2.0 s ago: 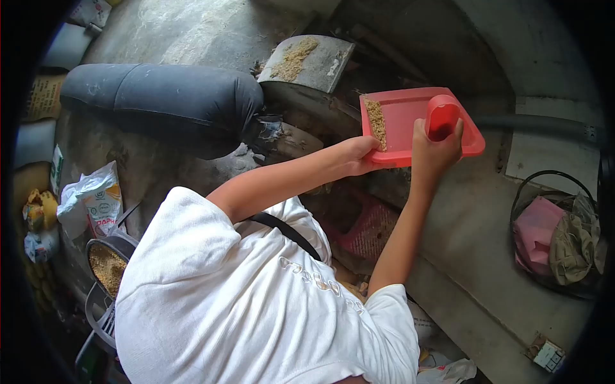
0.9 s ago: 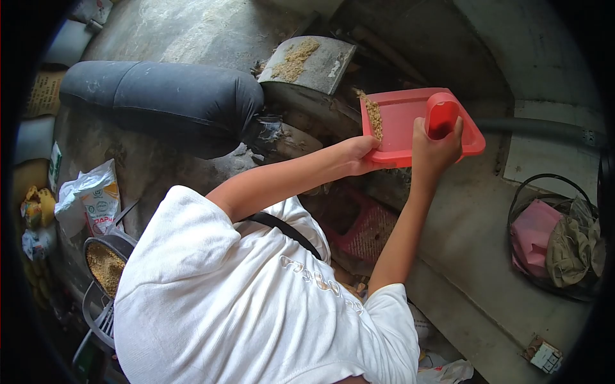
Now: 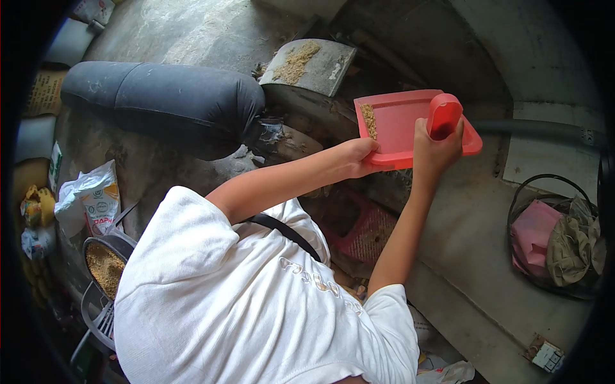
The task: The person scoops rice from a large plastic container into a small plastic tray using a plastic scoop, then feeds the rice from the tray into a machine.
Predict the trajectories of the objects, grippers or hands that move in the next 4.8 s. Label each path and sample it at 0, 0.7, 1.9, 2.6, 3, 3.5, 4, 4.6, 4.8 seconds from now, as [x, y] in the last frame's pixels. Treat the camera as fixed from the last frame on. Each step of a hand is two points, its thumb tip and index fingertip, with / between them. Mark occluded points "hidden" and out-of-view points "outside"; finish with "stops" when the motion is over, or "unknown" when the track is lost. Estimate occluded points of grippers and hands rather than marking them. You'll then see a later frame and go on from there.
red plastic dustpan scoop: [411, 128] [411, 131] [417, 124] [425, 126] [426, 125] [424, 121] [423, 120] [423, 117] [422, 114]
left hand: [384, 149]/[388, 140] [382, 151]/[388, 143] [391, 143]/[395, 138] [397, 145]/[401, 142] [396, 145]/[401, 143] [398, 143]/[403, 139] stops

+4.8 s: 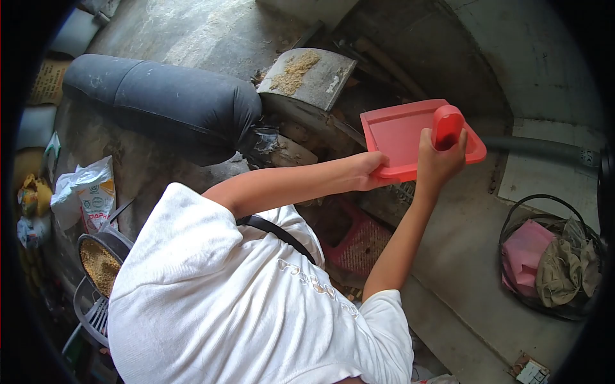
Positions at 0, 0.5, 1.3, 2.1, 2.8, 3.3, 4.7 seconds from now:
red plastic dustpan scoop: [416, 138] [390, 146] [332, 170] [121, 251] [87, 291] [68, 292] [89, 319]
left hand: [391, 163]/[396, 158] [359, 177]/[363, 166] [318, 215]/[310, 191] [153, 268]/[151, 252] [104, 307]/[105, 305] [79, 288]/[74, 299] [101, 322]/[113, 320]
right hand: [430, 129]/[444, 133] [419, 180]/[426, 183] [379, 214]/[391, 211] [140, 287]/[139, 283] [94, 302]/[90, 295] [72, 300]/[68, 294] [92, 321]/[87, 318]

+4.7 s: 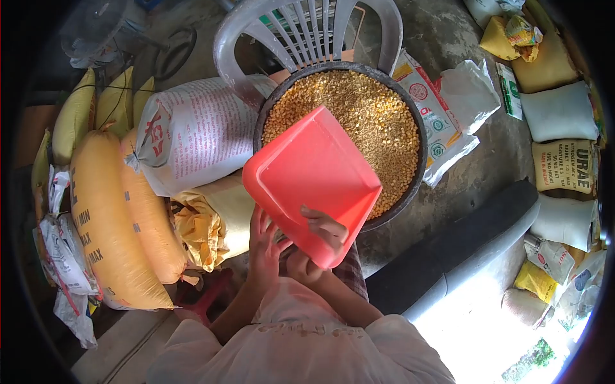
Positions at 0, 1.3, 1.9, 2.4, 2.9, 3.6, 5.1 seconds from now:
red plastic dustpan scoop: [312, 184] [281, 139] [290, 136] [278, 142] [279, 156] [300, 167] [407, 324]
left hand: [272, 233]/[261, 203] [256, 122]/[260, 103] [267, 120]/[270, 116] [254, 130]/[261, 122] [246, 146]/[254, 140] [270, 177]/[273, 160] [351, 328]/[358, 314]
right hand: [290, 240]/[312, 229] [379, 149]/[389, 142] [364, 145]/[374, 135] [340, 140]/[347, 126] [339, 138]/[341, 121] [371, 156]/[372, 127] [365, 357]/[374, 347]

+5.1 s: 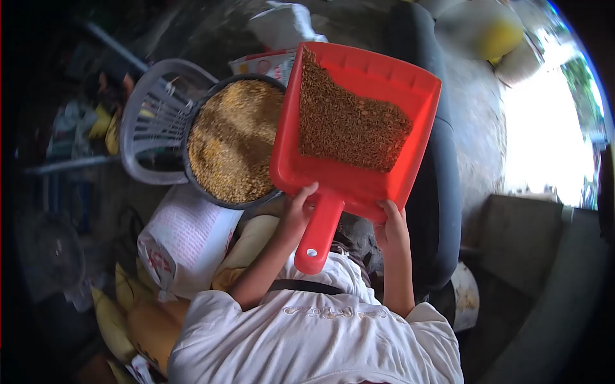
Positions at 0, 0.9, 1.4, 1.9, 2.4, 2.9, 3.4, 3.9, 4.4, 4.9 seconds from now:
red plastic dustpan scoop: [354, 136] [450, 259] [427, 199] [424, 204] [432, 219] [435, 232] [434, 241] stops
left hand: [313, 186]/[315, 177] [426, 235]/[431, 236] [396, 172]/[403, 177] [399, 172]/[405, 178] [414, 193]/[418, 199] [418, 210]/[421, 216] [419, 219]/[421, 224] stops
right hand: [383, 200]/[383, 187] [418, 305]/[419, 294] [386, 191]/[394, 251] [390, 207]/[383, 234] [403, 222]/[399, 219] [409, 230]/[405, 228] [410, 238]/[408, 241] [413, 239]/[410, 261] [414, 237]/[413, 252] [416, 235]/[416, 250]

